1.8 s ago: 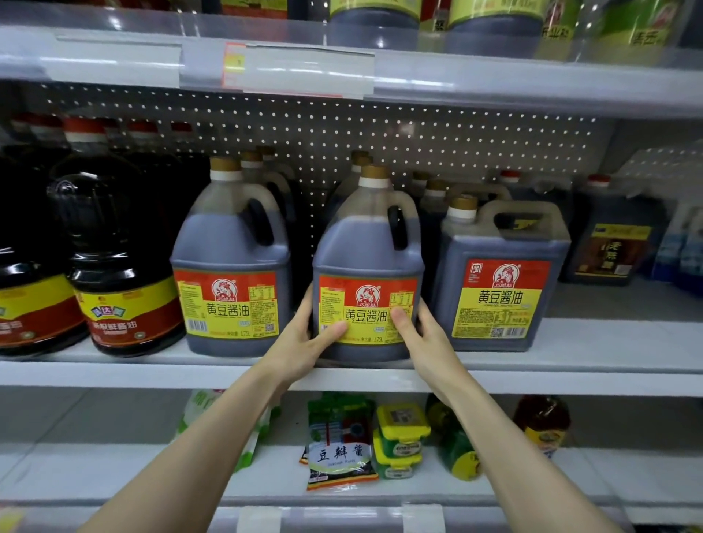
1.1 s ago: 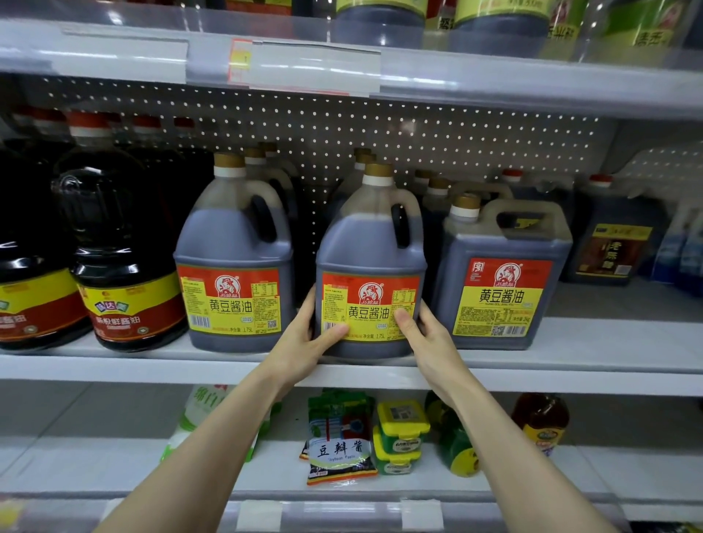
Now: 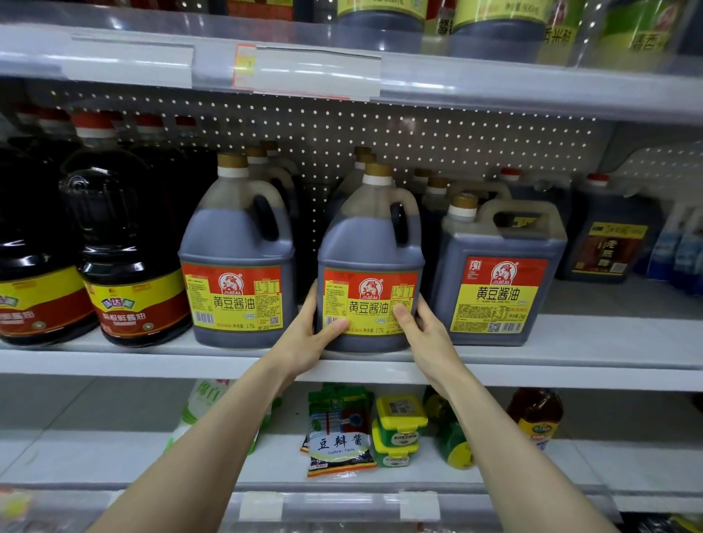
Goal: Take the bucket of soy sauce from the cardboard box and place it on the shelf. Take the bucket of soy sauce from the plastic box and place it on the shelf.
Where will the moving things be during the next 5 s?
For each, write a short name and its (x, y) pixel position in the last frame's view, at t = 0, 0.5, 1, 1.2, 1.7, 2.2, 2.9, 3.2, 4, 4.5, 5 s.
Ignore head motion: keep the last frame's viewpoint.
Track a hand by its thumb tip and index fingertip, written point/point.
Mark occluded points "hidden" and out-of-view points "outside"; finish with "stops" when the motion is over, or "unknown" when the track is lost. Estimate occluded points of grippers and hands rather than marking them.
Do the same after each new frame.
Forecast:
left hand: (346, 317)/(326, 276) (347, 317)/(326, 277) (349, 315)/(326, 277) (349, 315)/(327, 275) (346, 318)/(328, 277) (347, 318)/(328, 285) (392, 151)/(348, 117) (617, 10)/outside outside outside outside
right hand: (393, 301)/(400, 281) (394, 301)/(402, 281) (394, 301)/(402, 282) (394, 300)/(401, 282) (393, 301)/(402, 282) (395, 303)/(406, 283) (520, 131)/(524, 123) outside/(693, 41) outside outside outside

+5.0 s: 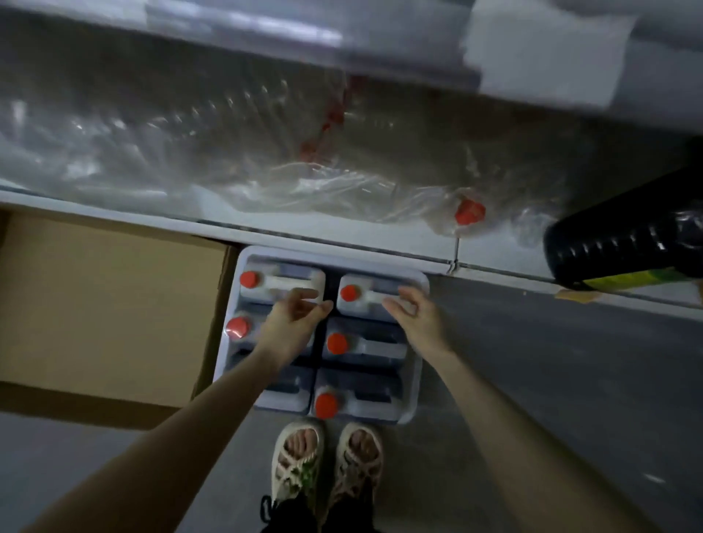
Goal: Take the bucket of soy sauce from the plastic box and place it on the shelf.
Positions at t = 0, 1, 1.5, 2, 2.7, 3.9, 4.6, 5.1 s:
square soy sauce jug with red cap: (370, 300) (406, 294) hidden hidden hidden hidden hidden hidden
left hand: (328, 301)/(319, 293) (335, 296)/(323, 271) unknown
right hand: (383, 299)/(392, 290) (405, 276)/(419, 274) unknown

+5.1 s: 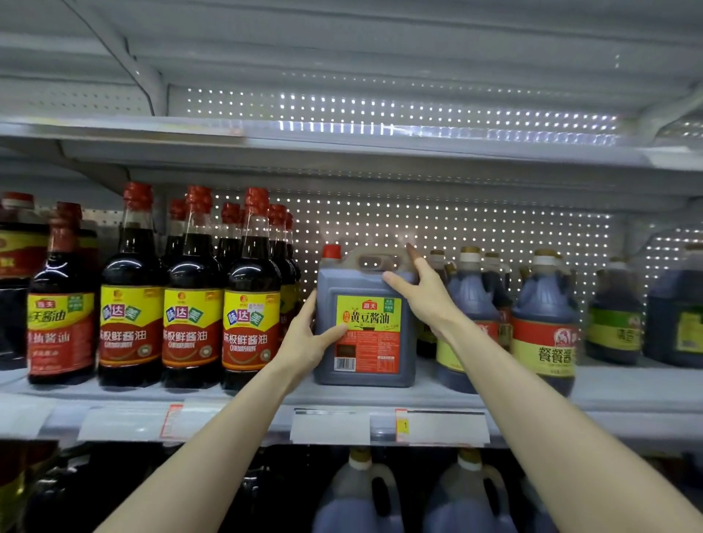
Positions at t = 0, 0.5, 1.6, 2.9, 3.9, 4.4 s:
left hand: (347, 325)/(331, 286) (342, 342)/(321, 298) (339, 336)/(316, 299) (337, 333)/(316, 296) (336, 334)/(315, 299) (350, 309)/(328, 281)
right hand: (383, 272)/(405, 247) (387, 318)/(410, 285) (383, 314)/(403, 293) (383, 314)/(403, 302) (384, 314)/(402, 299) (406, 297)/(421, 274)

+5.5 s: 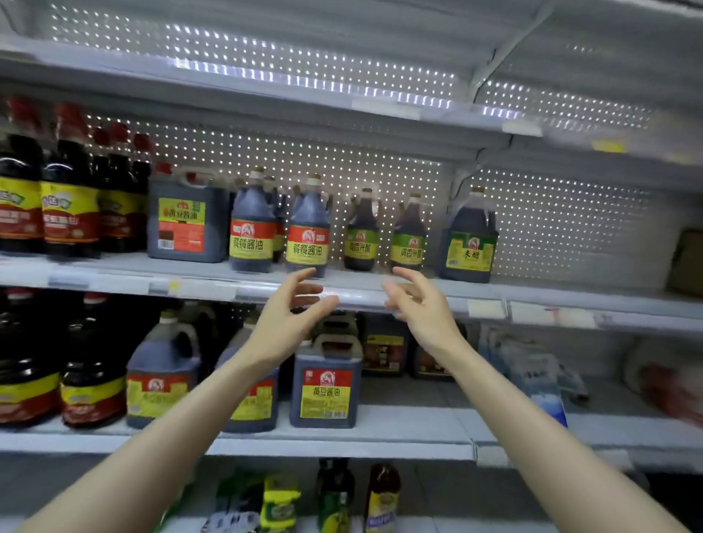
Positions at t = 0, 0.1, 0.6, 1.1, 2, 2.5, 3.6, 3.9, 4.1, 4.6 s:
square soy sauce jug with red cap: hidden hidden outside outside outside outside (342, 430) (302, 326) (236, 297) (58, 230)
left hand: (342, 297)/(320, 266) (358, 311)/(337, 282) (353, 445)/(342, 423) outside outside outside (318, 441)/(301, 386) (286, 332)/(267, 285) (216, 300)/(204, 248) (33, 229)/(61, 188)
right hand: (384, 281)/(390, 266) (397, 298)/(401, 282) (386, 433)/(388, 422) outside outside outside (335, 373)/(341, 370) (301, 252)/(307, 250) (235, 218)/(244, 214) (51, 156)/(65, 152)

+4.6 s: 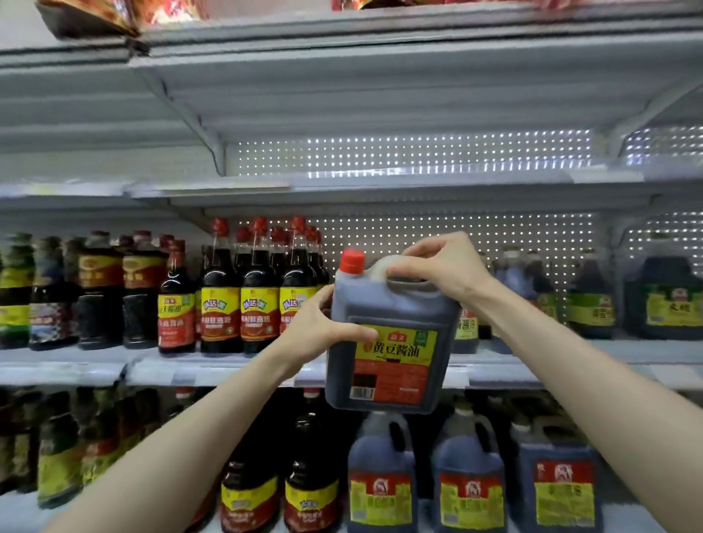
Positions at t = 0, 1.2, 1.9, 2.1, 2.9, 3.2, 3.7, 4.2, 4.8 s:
square soy sauce jug with red cap: (390, 335) (376, 299) stops
left hand: (375, 337)/(362, 293) (366, 299)/(360, 277) (361, 291)/(352, 276) (363, 298)/(354, 288) (361, 299)/(357, 293) stops
right hand: (387, 269)/(397, 264) (366, 251)/(374, 251) (394, 265)/(410, 251) (394, 287)/(402, 278) (397, 294)/(398, 289) stops

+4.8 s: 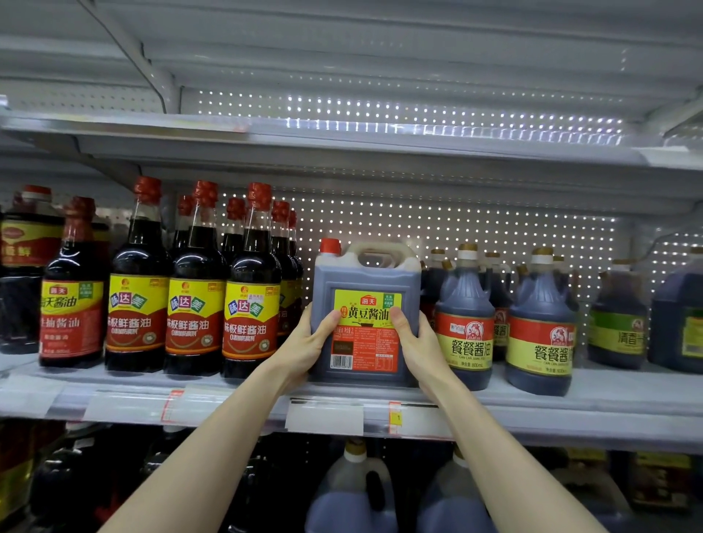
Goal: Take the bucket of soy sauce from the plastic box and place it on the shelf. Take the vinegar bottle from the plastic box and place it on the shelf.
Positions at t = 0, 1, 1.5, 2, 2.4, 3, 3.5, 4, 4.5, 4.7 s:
left hand: (342, 311)/(335, 301) (330, 305)/(310, 286) (330, 489)/(303, 395) outside outside outside outside outside outside outside
right hand: (391, 307)/(393, 300) (404, 300)/(423, 282) (485, 442)/(482, 386) outside outside outside outside outside outside outside

